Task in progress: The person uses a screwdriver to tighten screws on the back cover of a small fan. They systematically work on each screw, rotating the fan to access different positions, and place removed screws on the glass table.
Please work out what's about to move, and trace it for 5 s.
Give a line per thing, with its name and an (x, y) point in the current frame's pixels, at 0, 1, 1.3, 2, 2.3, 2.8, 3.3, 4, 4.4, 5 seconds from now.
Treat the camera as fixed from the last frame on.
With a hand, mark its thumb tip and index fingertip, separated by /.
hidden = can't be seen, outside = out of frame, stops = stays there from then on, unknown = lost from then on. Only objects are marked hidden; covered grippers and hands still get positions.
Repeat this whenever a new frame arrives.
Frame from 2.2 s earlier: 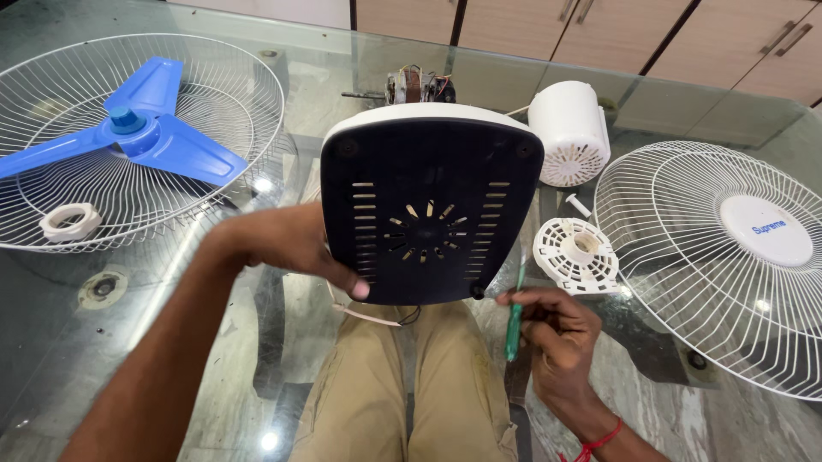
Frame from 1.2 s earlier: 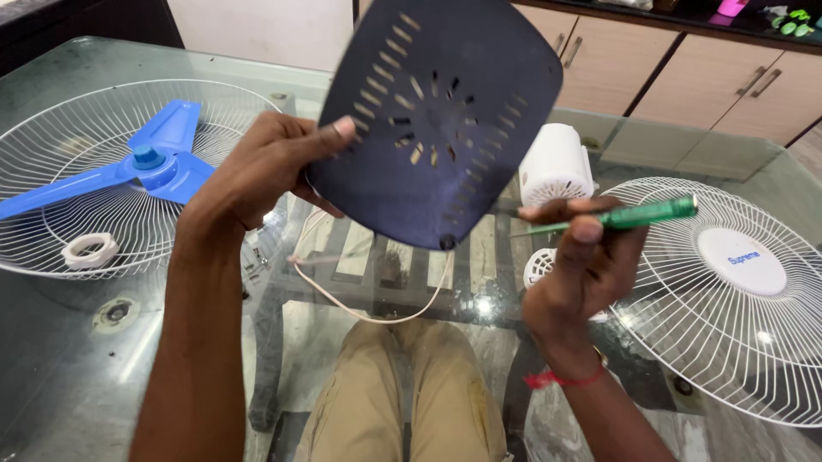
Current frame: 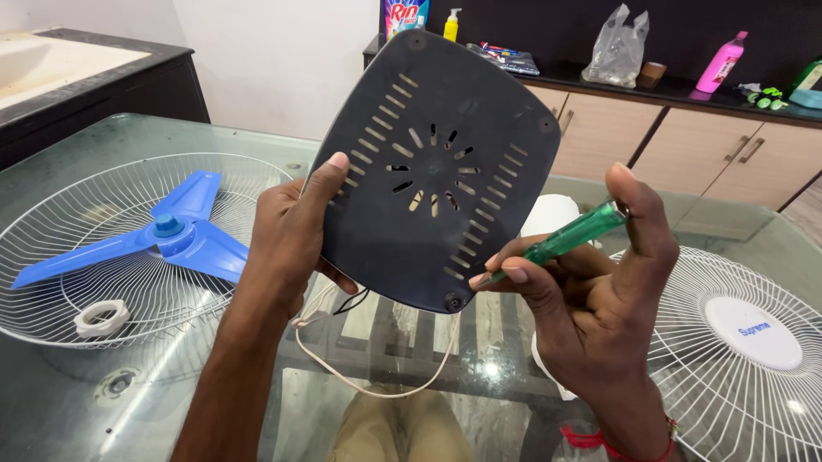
green screwdriver: (559, 243) (523, 268) (519, 276) (507, 293) (506, 294) (499, 295) (515, 283) (508, 282) (504, 288) (505, 276)
left hand: (336, 157)/(365, 200) (327, 153)/(364, 195) (330, 152)/(366, 198) (327, 153)/(366, 196) (332, 153)/(371, 200) (336, 154)/(372, 200) (319, 149)/(358, 186) stops
right hand: (517, 261)/(617, 178) (489, 285)/(576, 233) (483, 294)/(567, 231) (468, 321)/(524, 254) (474, 321)/(521, 264) (482, 314)/(513, 269) (487, 310)/(548, 249) (476, 309)/(535, 235) (481, 314)/(530, 259) (463, 318)/(542, 244)

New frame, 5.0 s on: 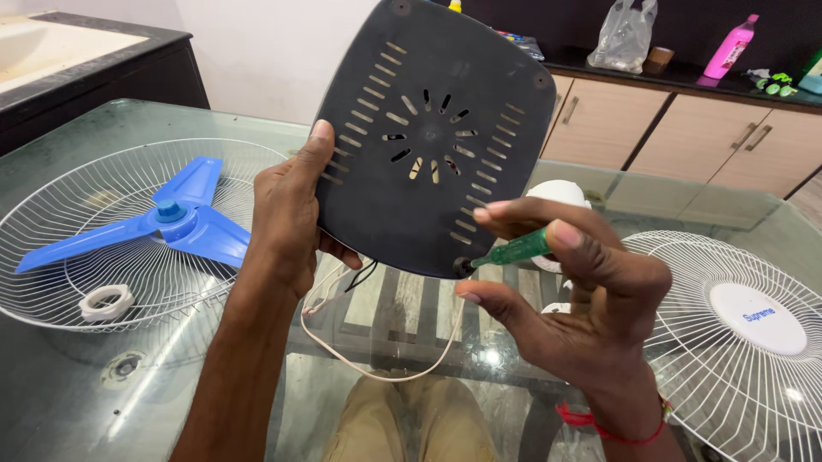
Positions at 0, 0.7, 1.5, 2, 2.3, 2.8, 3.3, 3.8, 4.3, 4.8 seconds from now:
green screwdriver: (514, 250) (514, 260) (521, 266) (521, 261) (517, 260) (510, 267) (512, 263) (509, 263) (505, 271) (511, 258)
right hand: (469, 295)/(555, 214) (499, 272)/(541, 221) (482, 288)/(570, 236) (480, 306)/(559, 230) (484, 295)/(552, 232) (493, 287)/(534, 227) (479, 293)/(542, 232) (470, 303)/(535, 231) (494, 283)/(535, 236) (481, 286)/(551, 226)

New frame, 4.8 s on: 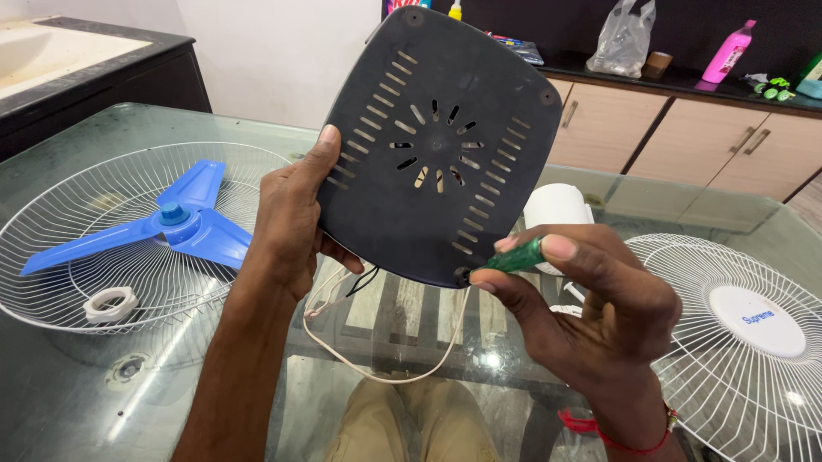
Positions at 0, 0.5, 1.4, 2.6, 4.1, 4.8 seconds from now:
right hand: (482, 287)/(551, 227) (474, 302)/(559, 246) (465, 287)/(554, 234) (487, 276)/(558, 233) (492, 277)/(549, 240) (500, 276)/(552, 246)

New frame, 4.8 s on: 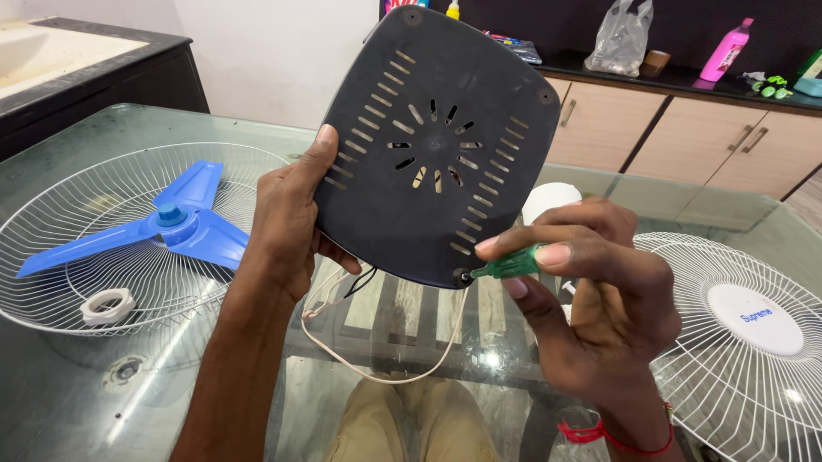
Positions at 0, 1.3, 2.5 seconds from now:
green screwdriver: (511, 263) (512, 258) (606, 212)
right hand: (500, 274)/(552, 243) (496, 273)/(557, 238) (588, 228)/(665, 160)

